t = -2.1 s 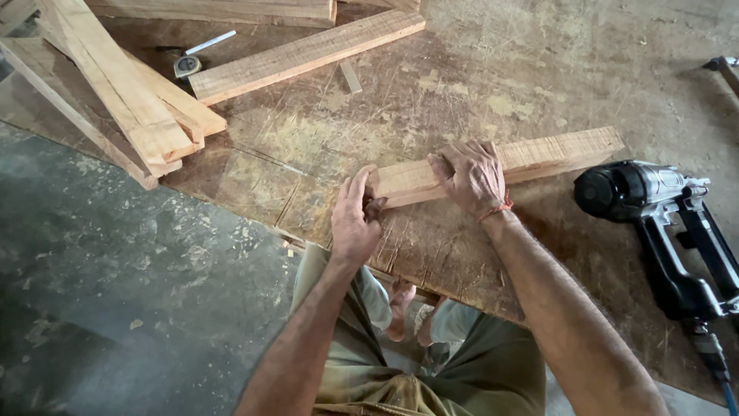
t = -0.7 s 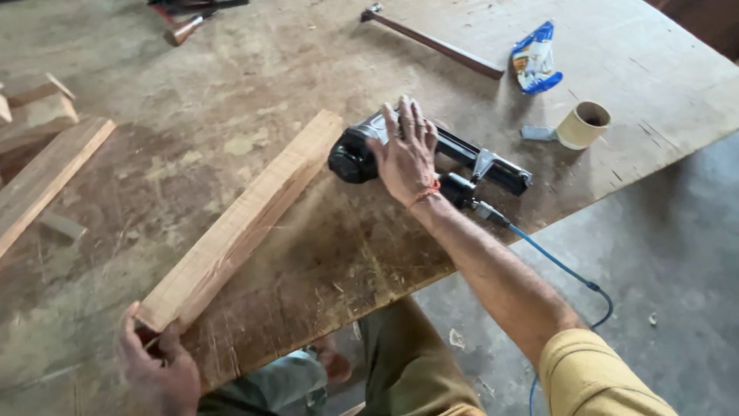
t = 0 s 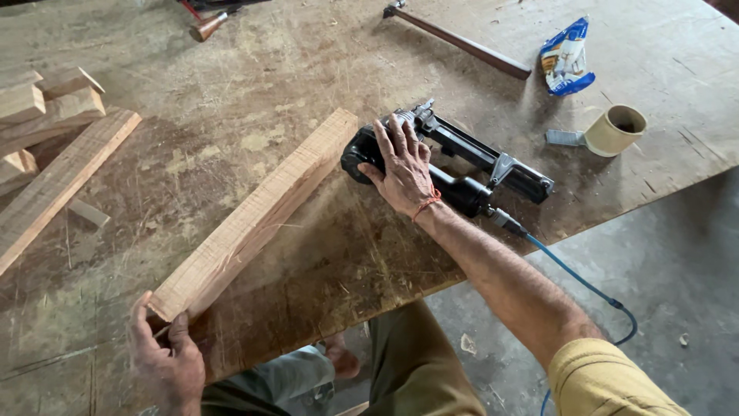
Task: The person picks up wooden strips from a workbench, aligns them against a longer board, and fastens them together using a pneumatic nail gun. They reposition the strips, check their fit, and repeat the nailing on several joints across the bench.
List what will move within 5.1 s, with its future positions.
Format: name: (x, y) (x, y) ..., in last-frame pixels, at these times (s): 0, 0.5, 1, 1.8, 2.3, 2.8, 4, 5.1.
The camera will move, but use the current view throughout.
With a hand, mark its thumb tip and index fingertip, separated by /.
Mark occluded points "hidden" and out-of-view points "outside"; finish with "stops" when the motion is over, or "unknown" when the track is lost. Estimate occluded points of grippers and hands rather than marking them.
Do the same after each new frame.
black pneumatic nail gun: (439, 171) (434, 165) (401, 198) (94, 357) (109, 364) (102, 372) (149, 332) (113, 338)
stacked pair of wooden strips: (254, 216) (253, 218) (249, 220) (243, 225) (243, 228) (250, 224) (256, 213) (245, 229)
left hand: (183, 310)/(146, 295) (180, 311)/(145, 297) (173, 321)/(136, 303) (191, 310)/(148, 292) (222, 335)/(143, 289) (185, 320)/(165, 281) (186, 318)/(154, 290) (200, 330)/(141, 297)
right hand: (361, 166)/(378, 122) (416, 167)/(403, 119) (407, 204)/(404, 180) (155, 332)/(193, 321) (154, 334)/(186, 322) (154, 338)/(180, 324) (173, 323)/(196, 312) (143, 320)/(175, 309)

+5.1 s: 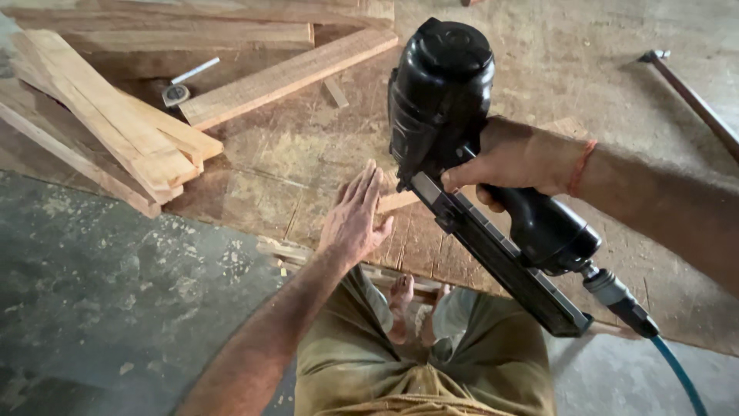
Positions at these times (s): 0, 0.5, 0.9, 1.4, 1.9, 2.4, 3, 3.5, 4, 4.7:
black pneumatic nail gun: (485, 176) (480, 179) (475, 178) (557, 190) (527, 186) (519, 196) (629, 275) (633, 282) (585, 202) (576, 194)
stacked pair of wooden strips: (478, 165) (480, 162) (481, 162) (497, 170) (500, 168) (500, 167) (456, 193) (476, 192) (465, 199) (457, 202)
left hand: (390, 219)/(375, 169) (381, 201)/(376, 167) (381, 199)/(376, 166) (403, 219)/(399, 180) (411, 224)/(411, 183) (411, 226)/(409, 183) (380, 255)/(364, 219) (429, 239)/(411, 215) (427, 234)/(415, 213) (435, 246)/(429, 181)
right hand: (442, 181)/(451, 188) (437, 176)/(441, 182) (437, 185)/(458, 195) (510, 196)/(521, 196) (484, 199)/(505, 200) (482, 206)/(491, 204) (590, 268)/(588, 257) (582, 284)/(589, 290) (541, 229)/(562, 241) (529, 220)/(564, 233)

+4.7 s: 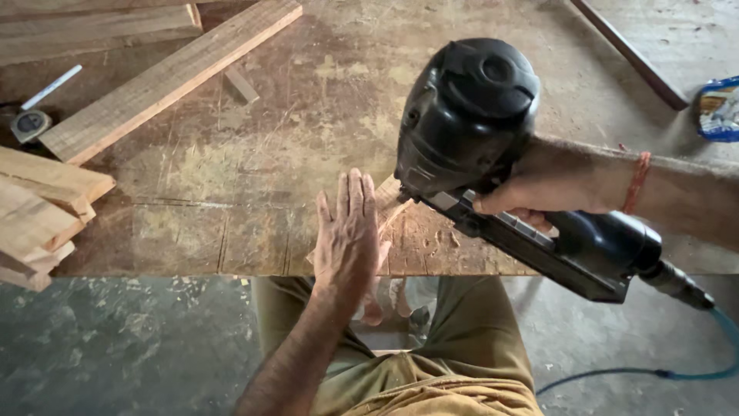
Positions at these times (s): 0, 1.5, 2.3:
black pneumatic nail gun: (514, 173) (518, 136) (573, 129)
left hand: (385, 243)/(364, 177) (380, 236)/(363, 168) (363, 273)/(350, 209)
right hand: (472, 208)/(509, 216) (484, 169)/(508, 170) (520, 155)/(549, 161)

